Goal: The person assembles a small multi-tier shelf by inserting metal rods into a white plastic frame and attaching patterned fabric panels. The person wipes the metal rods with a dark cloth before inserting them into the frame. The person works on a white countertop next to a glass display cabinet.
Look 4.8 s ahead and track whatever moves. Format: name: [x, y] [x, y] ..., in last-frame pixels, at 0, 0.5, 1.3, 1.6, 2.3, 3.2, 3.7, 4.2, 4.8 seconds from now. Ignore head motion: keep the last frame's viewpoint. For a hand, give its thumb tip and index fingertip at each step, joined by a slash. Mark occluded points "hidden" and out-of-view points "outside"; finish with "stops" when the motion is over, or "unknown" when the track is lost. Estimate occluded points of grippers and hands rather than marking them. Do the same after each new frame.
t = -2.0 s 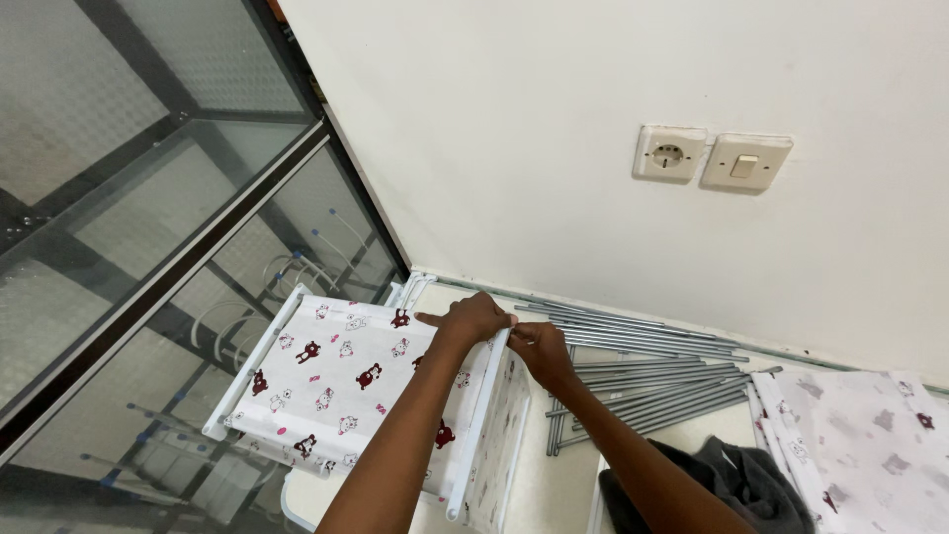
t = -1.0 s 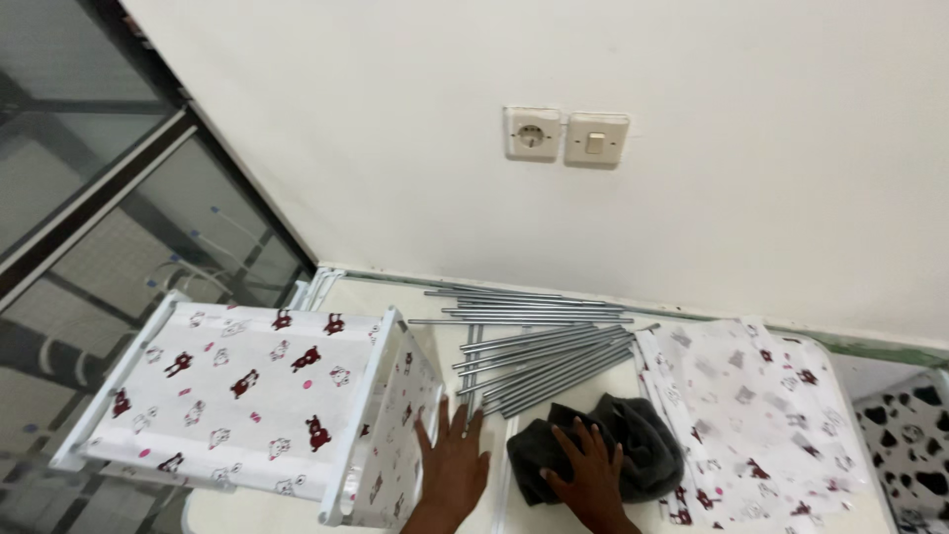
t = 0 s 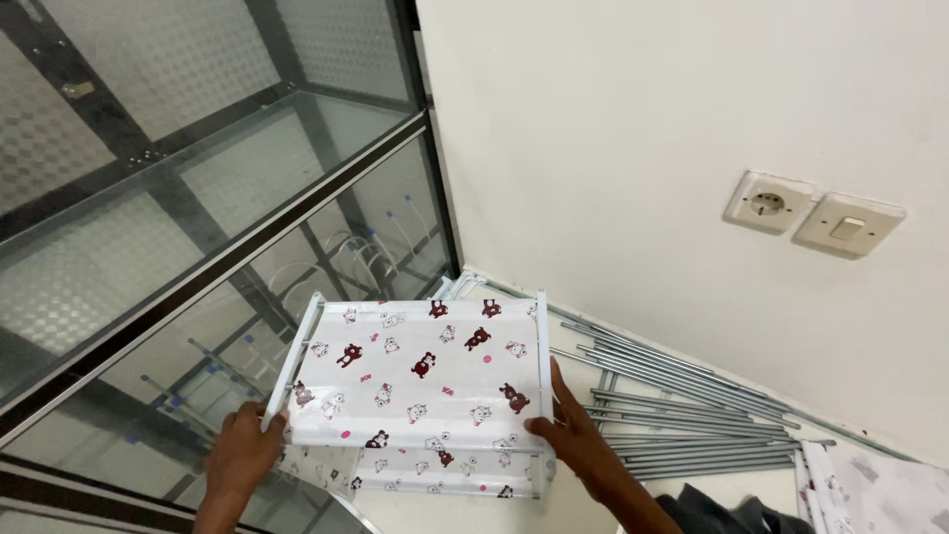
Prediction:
white shelf with bear-patterned fabric: [415, 389] [422, 397] [437, 357] [421, 351] stops
dark cloth: [727, 516] [727, 516] [727, 516] [727, 516] outside outside outside outside outside
metal rod: hidden hidden hidden hidden hidden hidden hidden [707, 510] [759, 529]
left hand: [282, 414]/[264, 413] [266, 410]/[265, 421] [358, 433]/[326, 429] [473, 450]/[464, 429] [626, 480]/[633, 460] [594, 490]/[578, 456] [619, 481]/[623, 475] [638, 531]/[632, 518] outside
right hand: [525, 417]/[555, 362] [526, 301]/[525, 277] [542, 266]/[546, 266] [624, 366]/[624, 360] outside outside outside outside outside/[737, 526]

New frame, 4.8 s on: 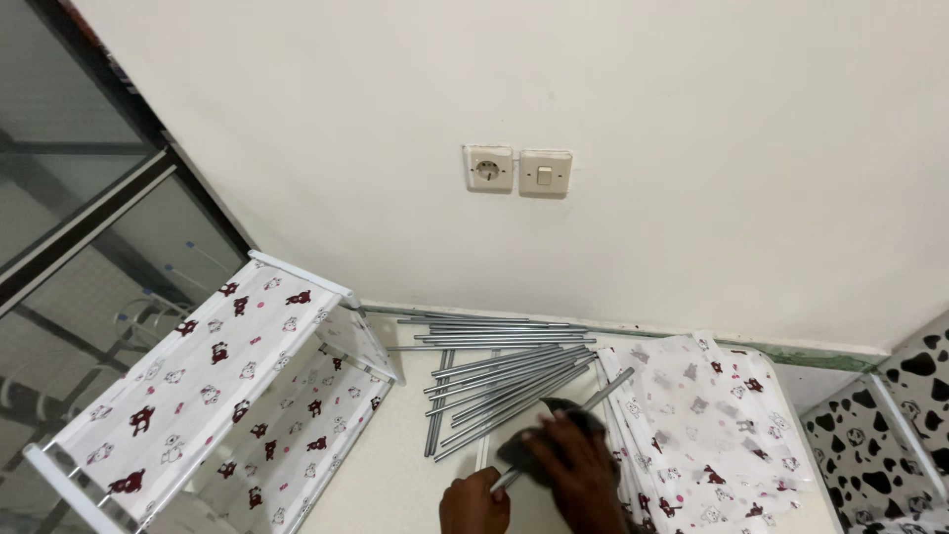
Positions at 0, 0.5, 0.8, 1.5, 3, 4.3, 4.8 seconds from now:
dark cloth: [552, 439] [574, 463] [570, 474] [601, 476] [578, 500] [520, 525] [539, 516]
metal rod: [564, 429] [553, 431] [561, 442] [514, 391] [537, 448] [588, 442] [543, 450]
left hand: [500, 495]/[497, 488] [473, 473]/[476, 478] [476, 477]/[476, 482] [471, 470]/[462, 464] [456, 475]/[449, 482] [500, 476]/[490, 430] [474, 464]/[471, 435]
right hand: [550, 465]/[529, 433] [566, 448]/[571, 393] [588, 449]/[597, 397] [630, 445]/[644, 402] [613, 442]/[601, 408] [535, 470]/[520, 435] [573, 451]/[567, 426]

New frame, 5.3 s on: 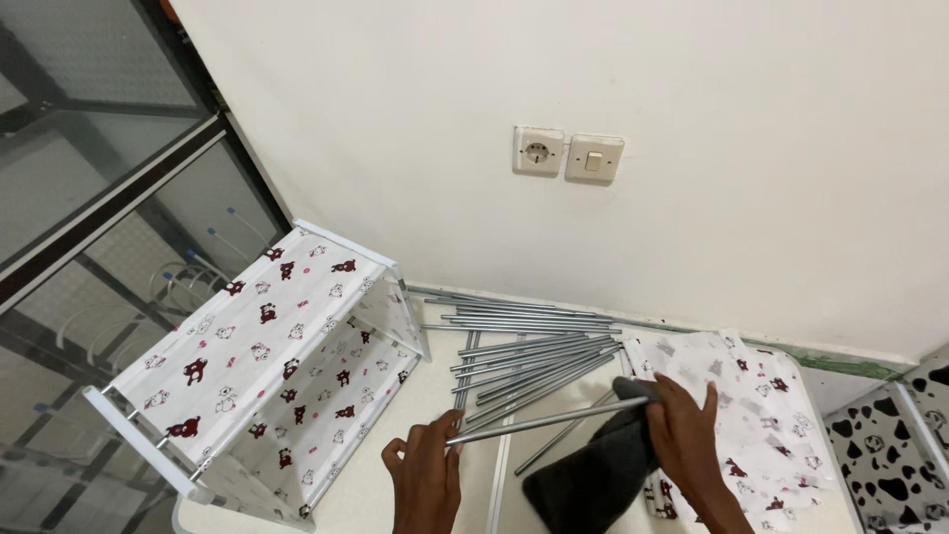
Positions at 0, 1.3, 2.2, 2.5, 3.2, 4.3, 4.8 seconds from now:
dark cloth: [590, 469] [549, 477] [663, 431] [568, 479] [566, 475] [618, 435] [542, 474]
metal rod: [546, 421] [600, 417] [578, 420] [575, 423] [573, 410] [604, 404] [574, 421]
left hand: [454, 449]/[457, 419] [517, 461]/[510, 450] [504, 448]/[501, 439] [517, 441]/[511, 428] [495, 444]/[492, 428] [515, 438]/[514, 428] [491, 424]/[495, 419]
right hand: [656, 402]/[650, 380] [538, 442]/[529, 415] [599, 414]/[598, 392] [553, 427]/[554, 413] [573, 415]/[575, 398] [549, 423]/[547, 399] [543, 427]/[547, 410]

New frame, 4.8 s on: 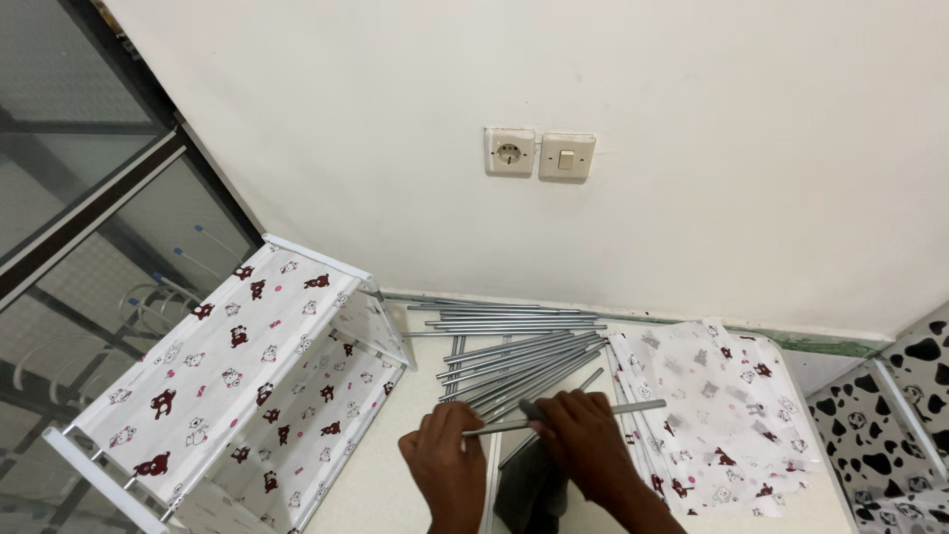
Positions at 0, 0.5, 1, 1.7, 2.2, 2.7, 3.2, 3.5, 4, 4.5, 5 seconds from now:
dark cloth: [531, 475] [535, 468] [546, 468] [525, 479] [530, 478] [561, 465] [554, 486] [534, 487] [547, 485] [561, 461] [537, 498]
metal rod: [560, 420] [556, 405] [551, 408] [563, 416] [561, 412] [541, 416] [585, 421] [584, 402] [573, 412] [536, 412] [610, 415]
left hand: [477, 428]/[481, 423] [481, 437]/[480, 405] [464, 440]/[471, 416] [485, 436]/[481, 423] [477, 447]/[467, 407] [469, 449]/[468, 425] [506, 441]/[501, 435] [510, 450]/[495, 431] [486, 440]/[489, 433] [455, 446]/[456, 432] [507, 445]/[506, 442]
right hand: [530, 428]/[533, 409] [554, 407]/[556, 391] [587, 386]/[589, 380] [537, 422]/[540, 409] [542, 417]/[542, 412] [620, 384]/[625, 373] [545, 430]/[547, 417] [530, 429]/[527, 405] [559, 408]/[555, 400] [604, 383]/[602, 366] [523, 434]/[525, 419]

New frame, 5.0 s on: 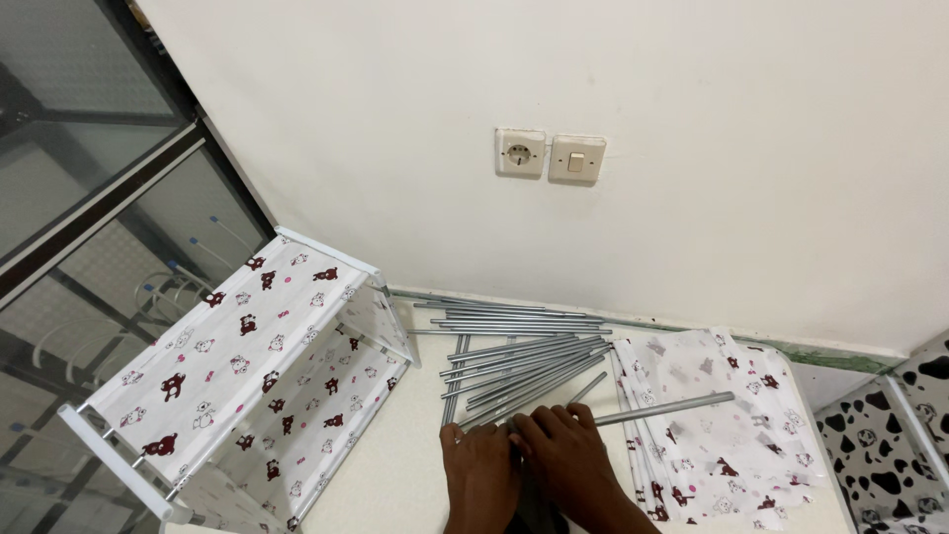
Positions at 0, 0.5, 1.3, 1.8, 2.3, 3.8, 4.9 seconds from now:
white shelf with bear-patterned fabric: [249, 378] [249, 378] [249, 378] [249, 378] [249, 378] [292, 353] [290, 350]
dark cloth: [534, 497] [526, 493] [512, 497] [525, 484] [506, 425] stops
metal rod: [611, 418] [572, 421] [563, 431] [464, 393] [295, 334] outside outside
left hand: [507, 445]/[506, 442] [493, 446]/[489, 439] [485, 444]/[481, 433] [397, 449]/[393, 437] [256, 482]/[232, 457] [147, 427]/[77, 408] [140, 426]/[68, 409]
right hand: [523, 434]/[526, 419] [544, 423]/[541, 418] [531, 428]/[533, 426] [573, 415]/[582, 387] [270, 402]/[288, 414] [3, 416]/[8, 404] [17, 408]/[56, 401]

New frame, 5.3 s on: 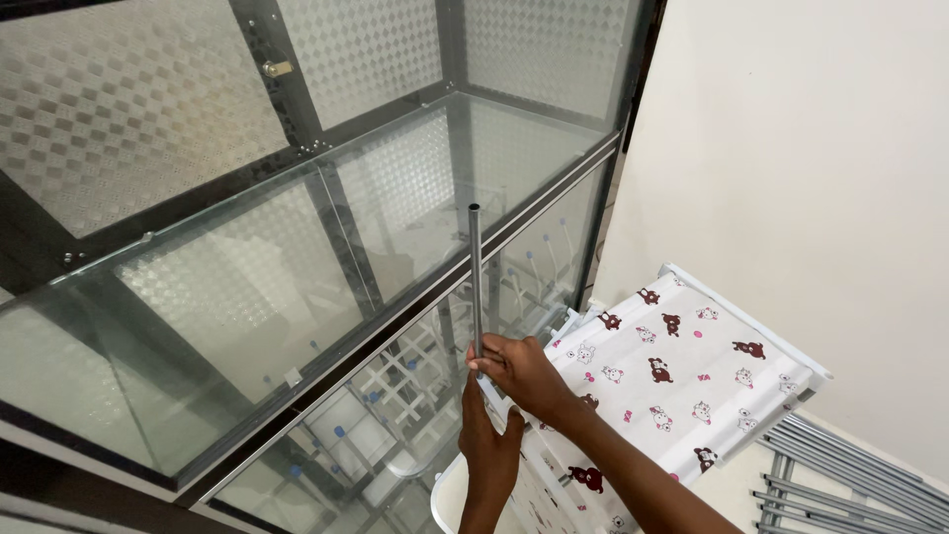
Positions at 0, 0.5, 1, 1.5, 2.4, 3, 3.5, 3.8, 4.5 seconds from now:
left hand: [516, 413]/[469, 371] [518, 413]/[467, 374] [648, 431]/[637, 384] outside outside outside outside outside outside
right hand: [470, 365]/[475, 362] [469, 363]/[474, 363] [645, 391]/[632, 365] outside outside outside outside outside outside

